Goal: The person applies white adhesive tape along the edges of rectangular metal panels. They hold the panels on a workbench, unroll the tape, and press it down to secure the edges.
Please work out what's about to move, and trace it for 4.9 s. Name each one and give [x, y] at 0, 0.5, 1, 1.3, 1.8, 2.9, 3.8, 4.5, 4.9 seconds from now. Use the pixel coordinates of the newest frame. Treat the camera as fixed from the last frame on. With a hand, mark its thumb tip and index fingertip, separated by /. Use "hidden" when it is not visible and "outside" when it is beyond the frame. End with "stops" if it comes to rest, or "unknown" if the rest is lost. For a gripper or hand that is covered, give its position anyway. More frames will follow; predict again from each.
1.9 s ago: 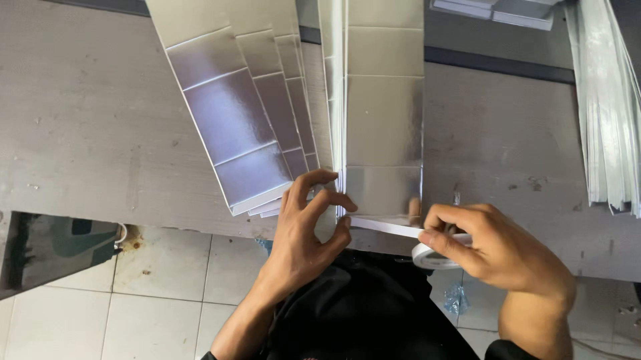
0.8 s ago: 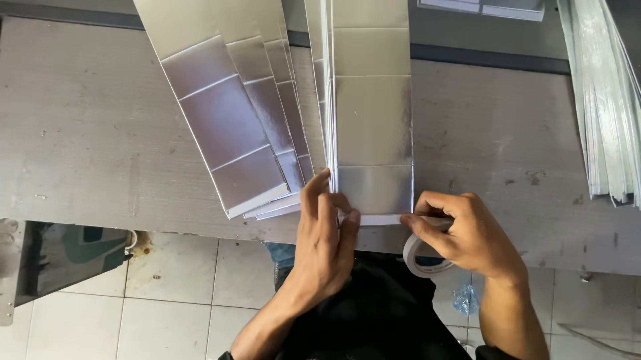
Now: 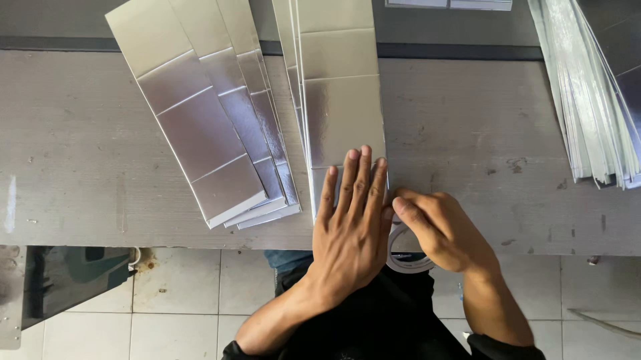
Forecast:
white tape roll: [409, 250] [445, 290] [408, 291] [380, 293] [378, 283] [337, 253] [428, 263] [417, 251] [418, 255]
creased silver panel: [344, 105] [344, 105] [332, 60] [120, 138] [203, 94] [200, 100] stops
left hand: [390, 208]/[382, 162] [389, 216]/[383, 167] [320, 196]/[344, 170] [44, 319]/[43, 278] [273, 213]/[269, 195] [300, 223]/[311, 207] [312, 223]/[315, 211] [337, 214]/[318, 208] [328, 210]/[324, 195]
right hand: [396, 202]/[405, 230] [499, 356]/[451, 270] [386, 293]/[383, 277] [356, 265]/[352, 240] [369, 289]/[381, 294] [321, 216]/[330, 224] [380, 217]/[404, 230] [376, 216]/[406, 224] [377, 218]/[398, 225]

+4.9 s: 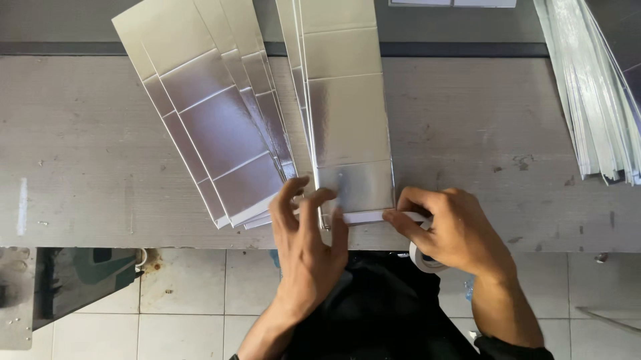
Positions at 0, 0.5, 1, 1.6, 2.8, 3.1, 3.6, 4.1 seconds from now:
white tape roll: [426, 254] [428, 269] [431, 285] [405, 294] [415, 291] [390, 270] [384, 280] [379, 276]
creased silver panel: [347, 102] [347, 102] [347, 102] [338, 105] [205, 93] [208, 100] stops
left hand: [336, 210]/[332, 194] [390, 205]/[392, 159] [366, 237]/[355, 191] [341, 239]/[344, 210] [259, 198]/[243, 202] [303, 223]/[295, 210] [309, 225]/[322, 211] [314, 220]/[321, 209]
right hand: [384, 217]/[405, 223] [403, 215]/[412, 231] [435, 242]/[416, 234] [425, 286]/[421, 291] [401, 273]/[395, 268] [367, 229]/[374, 241] [341, 225]/[347, 228] [338, 219]/[355, 228]

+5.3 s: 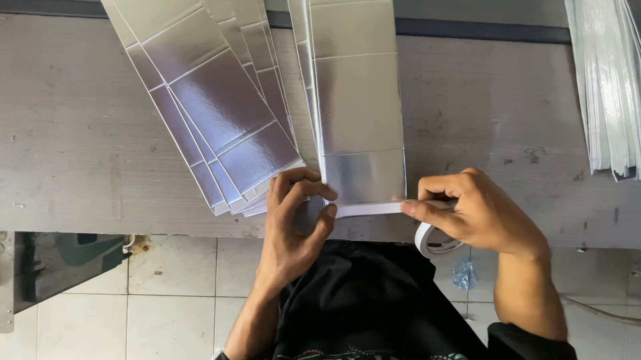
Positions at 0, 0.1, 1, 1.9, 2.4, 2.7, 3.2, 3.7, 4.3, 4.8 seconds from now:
white tape roll: [438, 236] [438, 237] [437, 241] [472, 275] [424, 254] [406, 265] [400, 265] [401, 263] [379, 259] [415, 236]
creased silver panel: [360, 88] [360, 88] [360, 88] [360, 88] [358, 88] [265, 100] [210, 87] [217, 83] stops
left hand: [332, 210]/[335, 199] [332, 210]/[335, 199] [339, 205]/[336, 184] [407, 196]/[408, 149] [371, 223]/[375, 184] [264, 244]/[249, 204] [283, 204]/[273, 180] [343, 219]/[342, 198] [307, 226]/[339, 197] [331, 213]/[340, 196]
right hand: [402, 208]/[440, 224] [402, 208]/[441, 222] [406, 203]/[433, 223] [485, 354]/[477, 291] [454, 261]/[430, 246] [420, 240]/[391, 213] [406, 269]/[403, 245] [402, 244]/[406, 259] [352, 206]/[357, 212] [353, 207]/[357, 210]

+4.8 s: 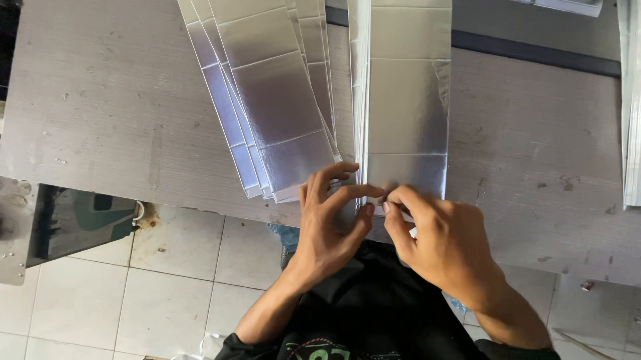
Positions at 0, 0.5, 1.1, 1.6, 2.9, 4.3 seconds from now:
white tape roll: [448, 243] [485, 226] [475, 242] [473, 247] [481, 282] [464, 267]
creased silver panel: [410, 92] [410, 92] [410, 92] [410, 92] [405, 90] [331, 78]
left hand: [368, 208]/[381, 193] [370, 209]/[382, 195] [373, 207]/[384, 191] [376, 199]/[382, 188] [405, 217]/[412, 185] [323, 200]/[327, 201]
right hand: [390, 206]/[393, 210] [447, 221]/[460, 223] [438, 209]/[468, 225] [441, 209]/[473, 222] [523, 249]/[460, 179] [477, 223]/[453, 216]

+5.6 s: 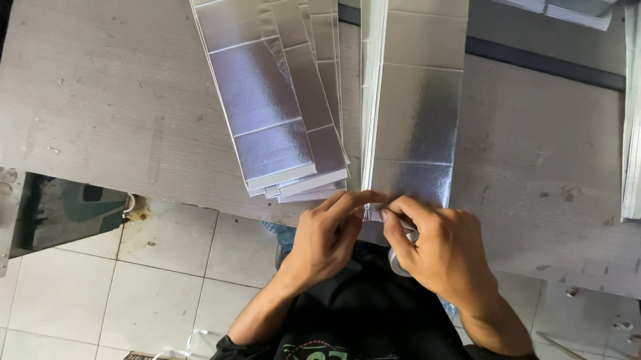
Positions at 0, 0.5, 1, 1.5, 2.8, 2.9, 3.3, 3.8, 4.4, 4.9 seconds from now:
white tape roll: [402, 258] [433, 259] [465, 259] [465, 251] [464, 253] [465, 254] [482, 276] [509, 310] [453, 273] [437, 271]
creased silver panel: [420, 98] [420, 98] [420, 98] [420, 98] [420, 98] [420, 98] [420, 98] [430, 101] [441, 85] [314, 82]
left hand: [350, 217]/[381, 196] [371, 215]/[381, 202] [373, 214]/[384, 202] [373, 213]/[385, 201] [404, 212]/[415, 194] [427, 216]/[451, 173] [450, 212]/[457, 161] [451, 214]/[463, 169] [409, 184]/[426, 173] [250, 196]/[265, 184]
right hand: [389, 213]/[394, 223] [387, 216]/[404, 204] [437, 224]/[471, 241] [442, 217]/[469, 238] [449, 209]/[469, 236] [454, 210]/[463, 238] [453, 223]/[461, 242] [540, 341]/[521, 288] [465, 255]/[455, 210] [443, 262]/[432, 228]

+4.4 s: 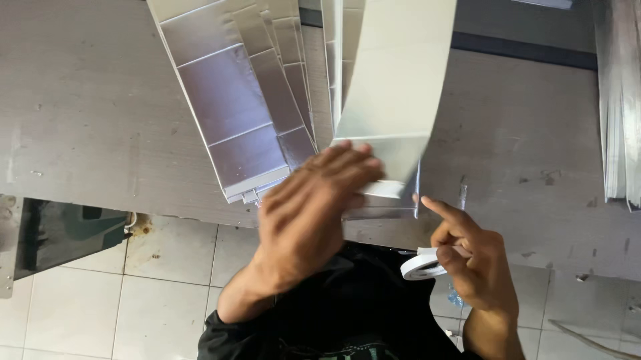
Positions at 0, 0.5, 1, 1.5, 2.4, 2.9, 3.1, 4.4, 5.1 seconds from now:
white tape roll: [430, 265] [414, 264] [408, 261] [386, 257] [429, 253] [451, 250] [449, 248] [457, 244] [444, 237]
creased silver panel: [396, 80] [277, 87] [246, 78] [251, 70] stops
left hand: [368, 181]/[378, 169] [218, 204]/[230, 191] [280, 188]/[286, 180] [344, 216]/[347, 195] [344, 211]/[348, 193] [346, 211]/[352, 195] [347, 210]/[352, 195] [377, 215]/[385, 194] [413, 201]/[430, 154]
right hand: [439, 246]/[430, 202] [419, 255]/[409, 222] [409, 253]/[410, 266] [372, 238]/[379, 245] [368, 205]/[387, 203] [411, 217]/[438, 226] [408, 213]/[441, 228] [428, 198]/[458, 222] [426, 212]/[436, 228]

